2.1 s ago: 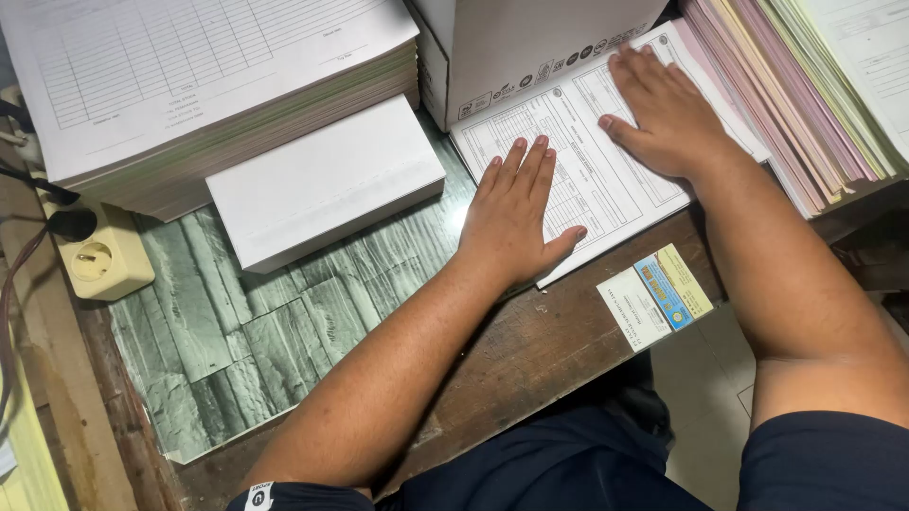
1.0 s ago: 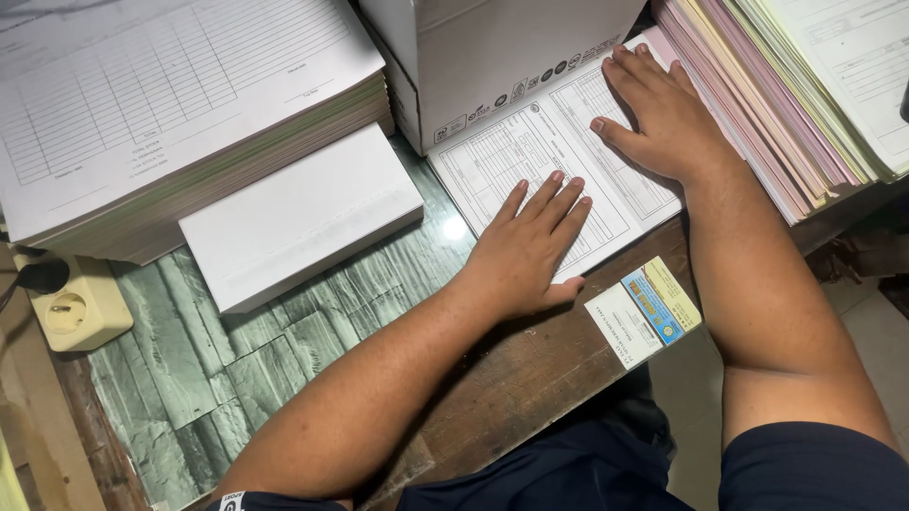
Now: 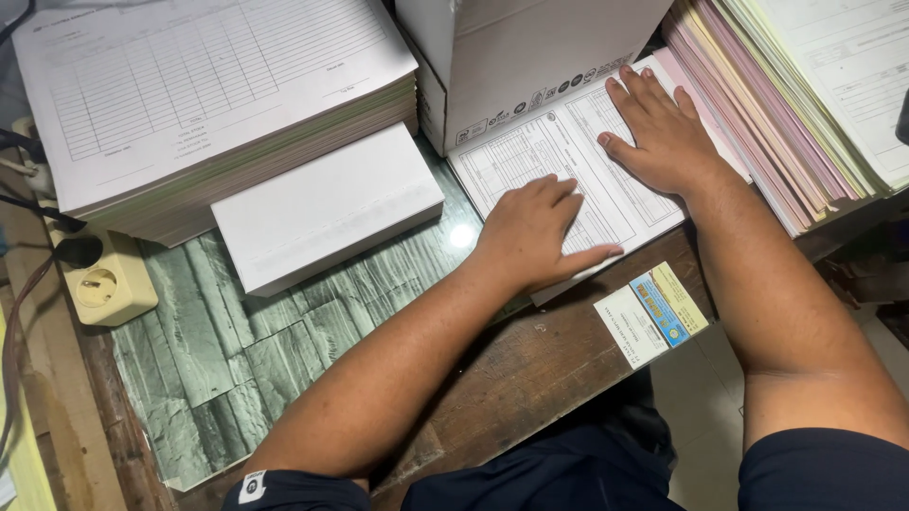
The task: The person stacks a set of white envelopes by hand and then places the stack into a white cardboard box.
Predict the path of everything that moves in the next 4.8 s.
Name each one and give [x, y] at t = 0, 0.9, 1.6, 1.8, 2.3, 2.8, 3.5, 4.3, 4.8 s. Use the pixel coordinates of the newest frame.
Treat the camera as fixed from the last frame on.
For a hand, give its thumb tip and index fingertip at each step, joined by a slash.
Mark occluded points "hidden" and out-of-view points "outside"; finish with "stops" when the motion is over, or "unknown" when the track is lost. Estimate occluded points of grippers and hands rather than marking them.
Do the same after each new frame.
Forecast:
left hand: [617, 252]/[579, 202] [594, 224]/[528, 136] [593, 220]/[525, 136] [592, 220]/[526, 136] [594, 222]/[521, 138] [616, 268]/[623, 196] [602, 277]/[578, 191] [584, 222]/[556, 150] [579, 224]/[551, 155]
right hand: [603, 136]/[610, 82] [600, 138]/[610, 83] [550, 170]/[534, 121] [569, 159]/[560, 107] [617, 124]/[626, 70] [614, 125]/[622, 74] [616, 125]/[625, 73] [578, 153]/[579, 97] [591, 172]/[601, 114]

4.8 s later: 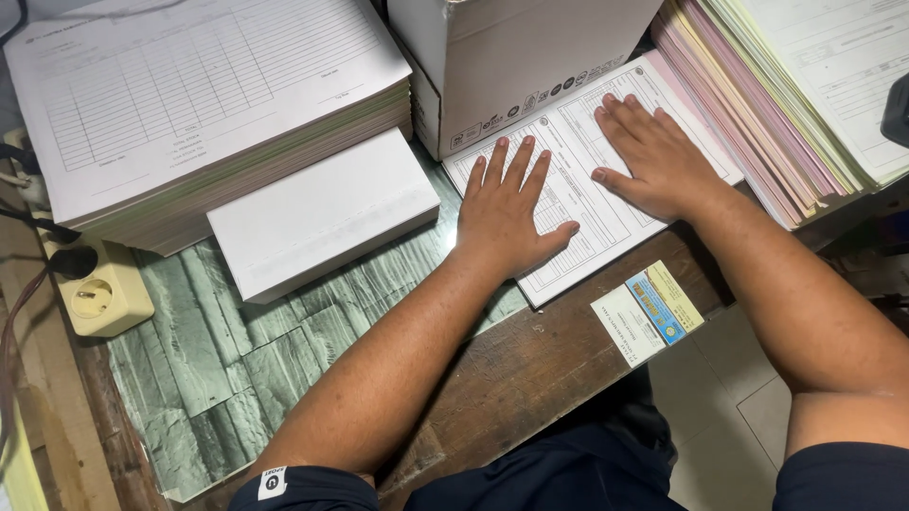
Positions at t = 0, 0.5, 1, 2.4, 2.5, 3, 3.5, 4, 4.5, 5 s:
left hand: [576, 224]/[546, 157] [577, 256]/[519, 154] [547, 295]/[487, 208] [231, 282]/[198, 267] [238, 283]/[201, 271] [212, 278]/[210, 264] [188, 283]/[208, 261] [243, 278]/[212, 260] [254, 288]/[222, 256] [265, 295]/[255, 263]
right hand: [587, 172]/[595, 115] [601, 166]/[606, 103] [603, 170]/[606, 108] [436, 212]/[421, 168] [431, 218]/[417, 173] [466, 200]/[432, 169] [465, 209]/[425, 173] [455, 214]/[419, 181] stops

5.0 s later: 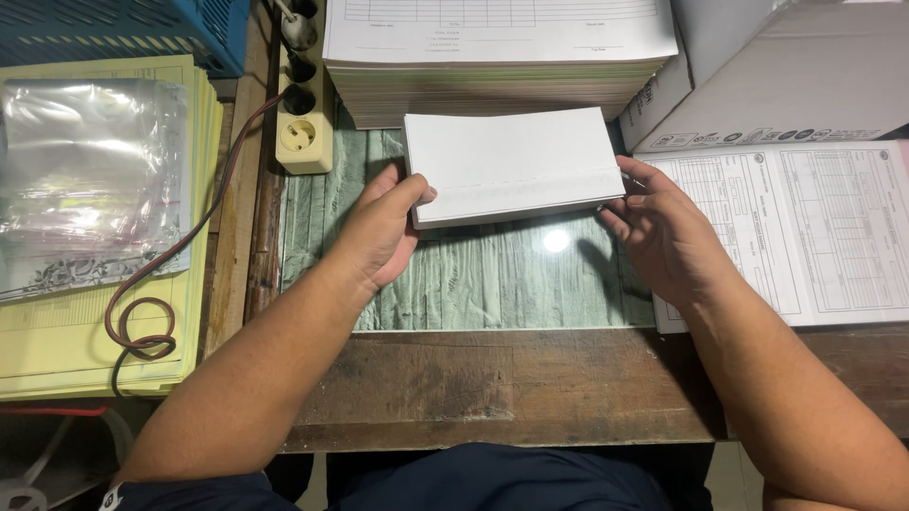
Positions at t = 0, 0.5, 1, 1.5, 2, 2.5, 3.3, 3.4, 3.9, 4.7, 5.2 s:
stack of white envelopes: [514, 165] [511, 164] [538, 165] [574, 146] [530, 179] [528, 198] [533, 212] [534, 216] [539, 209] [587, 154] [591, 157]
single white envelope: hidden hidden hidden hidden hidden hidden [517, 140] [517, 140] [517, 140] [497, 203] [513, 230]
left hand: [435, 196]/[434, 166] [421, 193]/[411, 170] [415, 197]/[414, 167] [416, 185]/[428, 152] [437, 187]/[401, 165] [436, 203]/[439, 176] [455, 212]/[449, 181] [458, 216]/[454, 179] [457, 203]/[456, 170] [438, 196]/[430, 166] [462, 229]/[442, 150]
right hand: [634, 206]/[613, 163] [634, 207]/[614, 169] [693, 160]/[617, 170] [690, 155]/[606, 156] [686, 176]/[612, 180] [620, 219]/[600, 195] [620, 234]/[616, 190] [623, 240]/[618, 195] [621, 228]/[627, 192] [663, 196]/[655, 143] [669, 203]/[663, 143]

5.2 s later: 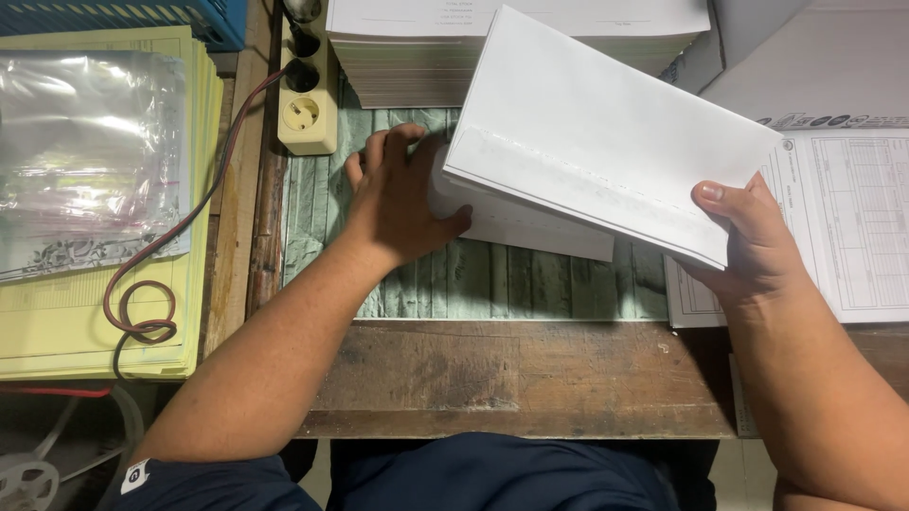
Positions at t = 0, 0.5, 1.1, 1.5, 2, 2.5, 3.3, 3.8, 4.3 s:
stack of white envelopes: [608, 142] [596, 158] [606, 150] [578, 178] [566, 187] [559, 189] [553, 205] [561, 201] [554, 203]
single white envelope: [523, 220] [522, 242] [522, 244] [537, 267] [521, 253] [521, 253] hidden hidden hidden
left hand: [470, 216]/[450, 132] [480, 244]/[429, 165] [463, 219]/[445, 176] [460, 168]/[484, 176] [423, 131]/[450, 128] [461, 168]/[414, 164] [468, 206]/[451, 145] [472, 239]/[479, 183] [466, 235]/[472, 188]
right hand: [692, 194]/[687, 129] [690, 202]/[668, 132] [700, 203]/[673, 123] [682, 217]/[654, 157] [651, 210]/[647, 172] [640, 211]/[638, 177] [631, 216]/[647, 196] [648, 234]/[652, 173] [635, 237]/[704, 98]

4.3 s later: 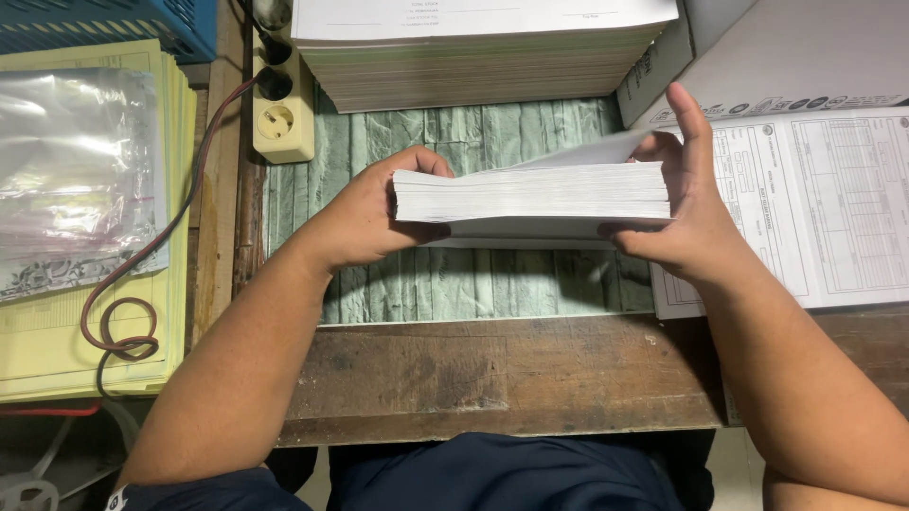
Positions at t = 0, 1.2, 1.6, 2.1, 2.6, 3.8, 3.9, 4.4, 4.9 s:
stack of white envelopes: [531, 200] [534, 177] [497, 160] [479, 176] [470, 191] [505, 232] [496, 233] [495, 225] [495, 224]
left hand: [446, 236]/[448, 190] [439, 210]/[412, 140] [480, 224]/[454, 187] [474, 188]/[445, 149] [457, 226]/[444, 161] [468, 276]/[411, 150] [440, 266]/[382, 148] [420, 243]/[391, 181] [430, 263]/[386, 195]
right hand: [614, 231]/[675, 88] [600, 223]/[617, 165] [547, 228]/[570, 205] [529, 244]/[547, 220] [618, 236]/[600, 182] [587, 262]/[591, 202] [587, 261]/[593, 198] [574, 254]/[616, 181] [573, 258]/[610, 176]

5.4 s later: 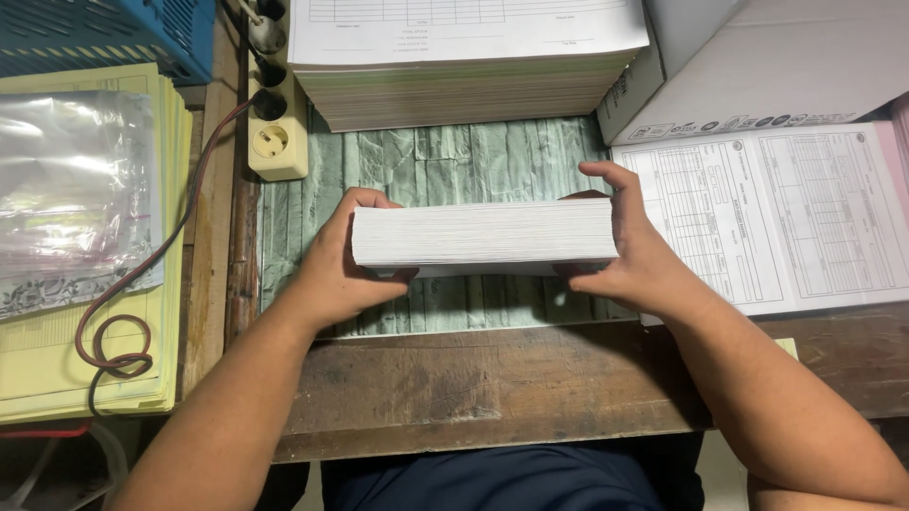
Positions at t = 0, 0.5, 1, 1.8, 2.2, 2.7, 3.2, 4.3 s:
stack of white envelopes: [484, 237] [484, 231] [483, 228] [486, 225] [492, 228] [612, 207] [844, 161] [814, 152]
left hand: [392, 288]/[373, 221] [409, 273]/[393, 220] [407, 268]/[394, 220] [415, 265]/[398, 210] [407, 284]/[403, 257] [567, 253]/[506, 222] [795, 187]/[757, 153] [816, 168]/[720, 133]
right hand: [571, 280]/[589, 171] [551, 264]/[564, 206] [549, 259]/[565, 210] [559, 261]/[575, 209] [571, 242]/[585, 199] [704, 210]/[709, 165] outside [888, 153]/[903, 127]

